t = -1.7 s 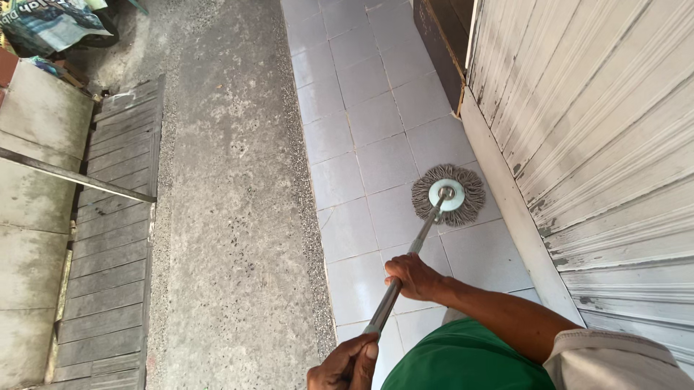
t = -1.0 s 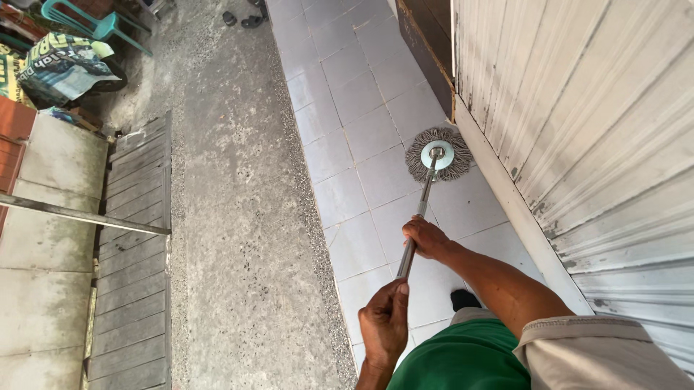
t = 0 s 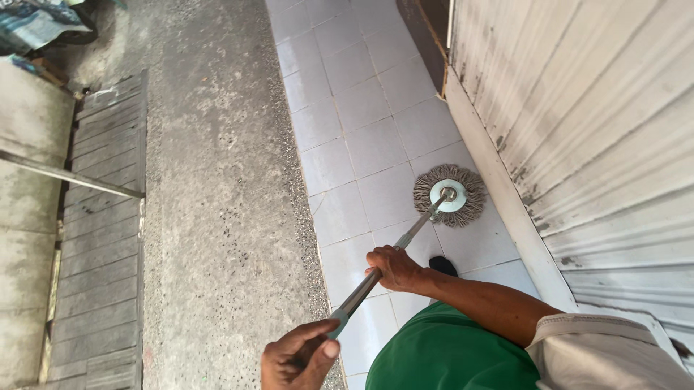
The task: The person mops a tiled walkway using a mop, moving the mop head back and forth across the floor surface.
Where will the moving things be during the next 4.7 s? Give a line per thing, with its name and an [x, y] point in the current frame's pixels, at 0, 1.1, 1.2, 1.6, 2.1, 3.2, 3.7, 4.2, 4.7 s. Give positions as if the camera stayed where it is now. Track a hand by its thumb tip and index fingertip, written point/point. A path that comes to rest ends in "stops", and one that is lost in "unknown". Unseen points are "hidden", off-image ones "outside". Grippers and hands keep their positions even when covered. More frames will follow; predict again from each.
spin mop with gray strings and metal handle: [406, 239] [399, 165] [397, 184] [384, 271] [367, 279] [367, 229] [361, 270] [348, 211] [353, 214]
left hand: [335, 342]/[333, 325] [383, 252]/[385, 245] [375, 274]/[377, 263] outside/[337, 375] outside/[330, 380] [338, 334]/[337, 322] outside/[332, 388] [338, 283]/[341, 278] [347, 289]/[350, 284]
right hand: [367, 273]/[378, 269] [383, 210]/[392, 207] [377, 226]/[388, 222] [358, 304]/[373, 302] [350, 313]/[366, 307] [351, 276]/[366, 269] [343, 325]/[353, 316] [347, 252]/[355, 246] [362, 251]/[360, 245]

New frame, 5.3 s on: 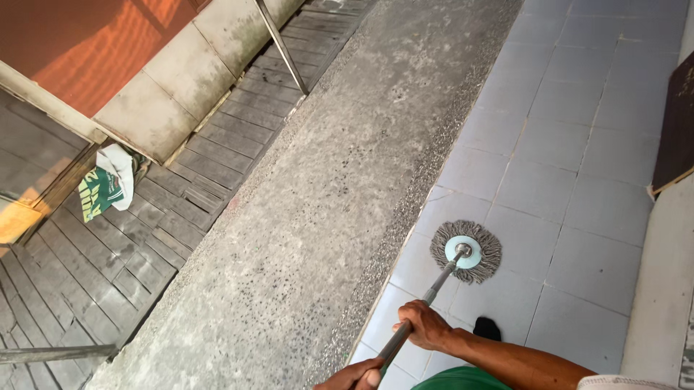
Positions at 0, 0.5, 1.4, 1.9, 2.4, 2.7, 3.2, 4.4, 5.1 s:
spin mop with gray strings and metal handle: [430, 294] [431, 268] [452, 201] [428, 246] [456, 187] [468, 165] [448, 207] [416, 265] [408, 292]
left hand: [375, 367]/[376, 356] [382, 352]/[381, 344] [422, 255]/[421, 250] [377, 323]/[375, 317] [440, 246]/[440, 245] [456, 218]/[455, 218] [418, 280]/[417, 275] [360, 334]/[364, 326] [341, 358]/[345, 347]
right hand: [394, 326]/[412, 326] [402, 300]/[413, 299] [426, 239]/[435, 237] [396, 281]/[411, 277] [434, 224]/[439, 221] [448, 210]/[452, 205] [422, 246]/[432, 244] [390, 292]/[398, 290] [377, 314]/[385, 313]

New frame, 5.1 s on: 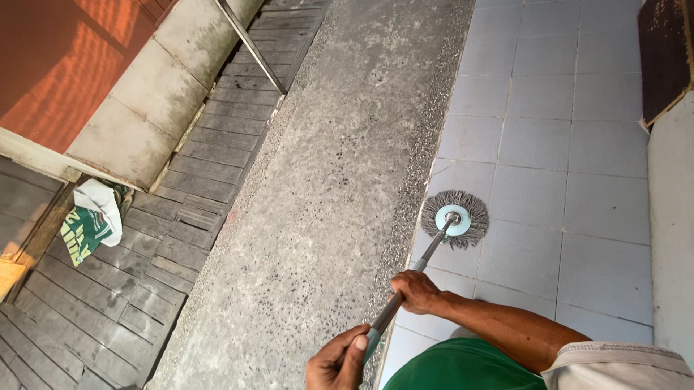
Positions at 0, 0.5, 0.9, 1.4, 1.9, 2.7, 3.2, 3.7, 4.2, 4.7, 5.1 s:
spin mop with gray strings and metal handle: [421, 264] [399, 300] [433, 239] [443, 235] [418, 290] [459, 231] [434, 288] [429, 311] [487, 235] [515, 205] [497, 252]
left hand: [363, 338]/[365, 328] outside [393, 322]/[396, 312] [391, 307]/[394, 296] [317, 362]/[331, 356] [407, 292]/[411, 286] [348, 346]/[355, 336] outside [414, 299]/[420, 294] [455, 270]/[459, 264] [410, 308]/[415, 298]
right hand: [393, 295]/[401, 292] [371, 339]/[376, 340] [412, 271]/[419, 270] [411, 268]/[419, 266] [368, 328]/[392, 326] [433, 255]/[435, 253] [390, 311]/[410, 313] [381, 340]/[403, 342] [438, 265]/[459, 267] [466, 240]/[478, 241] [436, 273]/[457, 279]

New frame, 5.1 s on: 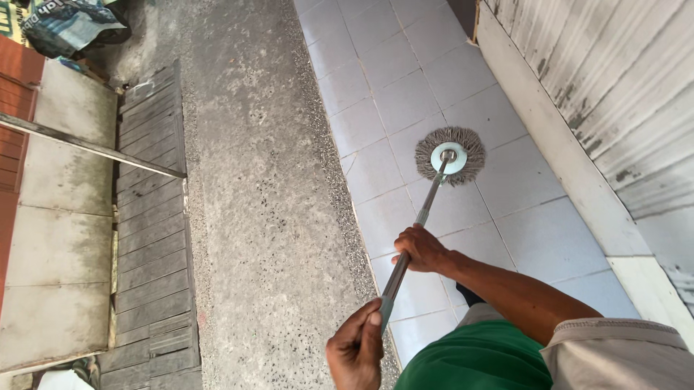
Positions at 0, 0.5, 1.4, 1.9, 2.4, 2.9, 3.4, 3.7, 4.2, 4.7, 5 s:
spin mop with gray strings and metal handle: [422, 217] [420, 290] [436, 203] [455, 319] [468, 314] [470, 184] [490, 217] [524, 316] outside outside outside
left hand: [376, 315]/[377, 302] outside [415, 308]/[417, 295] outside outside [471, 310]/[470, 297] [477, 353]/[478, 336] outside outside outside outside
right hand: [394, 263]/[411, 257] [383, 347]/[408, 340] [413, 243]/[425, 241] [412, 342]/[433, 343] [426, 336]/[445, 333] [440, 230]/[451, 228] [446, 253]/[461, 255] [464, 326]/[479, 328] outside outside [492, 384]/[509, 386]

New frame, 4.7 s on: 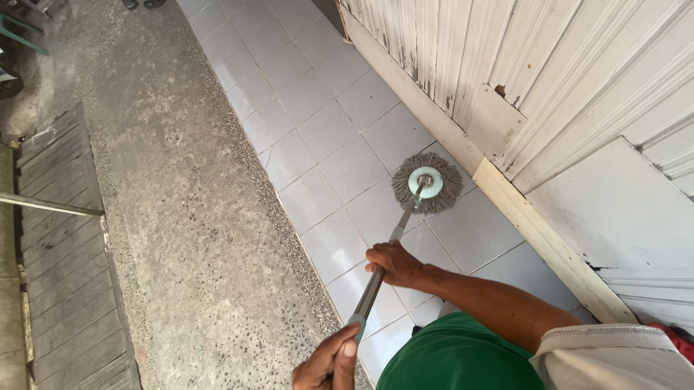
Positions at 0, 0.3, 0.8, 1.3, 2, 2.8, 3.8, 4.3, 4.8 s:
spin mop with gray strings and metal handle: [397, 233] [398, 199] [406, 215] [398, 300] [399, 248] [370, 302] [368, 211] [352, 289] [356, 233]
left hand: [351, 339]/[350, 325] [373, 291]/[371, 280] [366, 322]/[363, 306] outside [373, 364]/[374, 349] outside [382, 291]/[383, 283] outside/[347, 385] [357, 315]/[361, 305]
right hand: [365, 266]/[377, 265] [369, 237]/[383, 236] [372, 248]/[389, 250] [366, 312]/[380, 317] [373, 268]/[386, 270] [345, 345]/[360, 339] [370, 252]/[370, 240] [336, 334]/[350, 332] [346, 270]/[362, 269]

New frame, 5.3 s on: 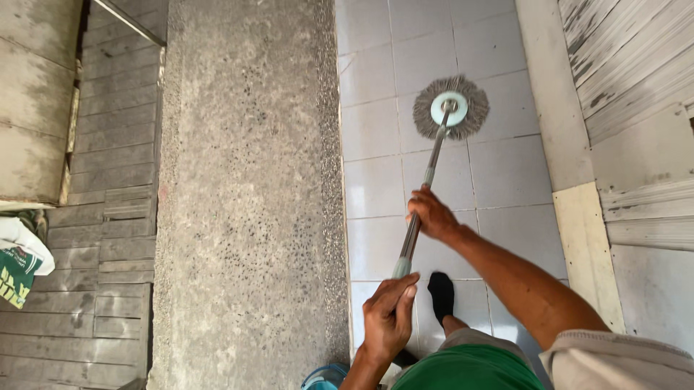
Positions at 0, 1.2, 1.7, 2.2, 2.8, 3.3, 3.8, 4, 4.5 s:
spin mop with gray strings and metal handle: [429, 175] [366, 257] [399, 154] [363, 238] [344, 251] [360, 157] [349, 218] [334, 267] [338, 222]
left hand: [413, 284]/[416, 272] outside/[333, 381] [387, 243]/[391, 236] [332, 357]/[335, 343] [311, 373]/[318, 358] [365, 239]/[370, 232] [340, 322]/[342, 304] outside/[311, 373] [325, 334]/[328, 321]
right hand: [406, 215]/[417, 214] [352, 279]/[367, 280] [400, 194]/[397, 184] [351, 272]/[362, 272] [337, 286]/[352, 283] [366, 196]/[367, 188] [350, 256]/[360, 254] [325, 309]/[336, 308] [337, 264]/[346, 258]

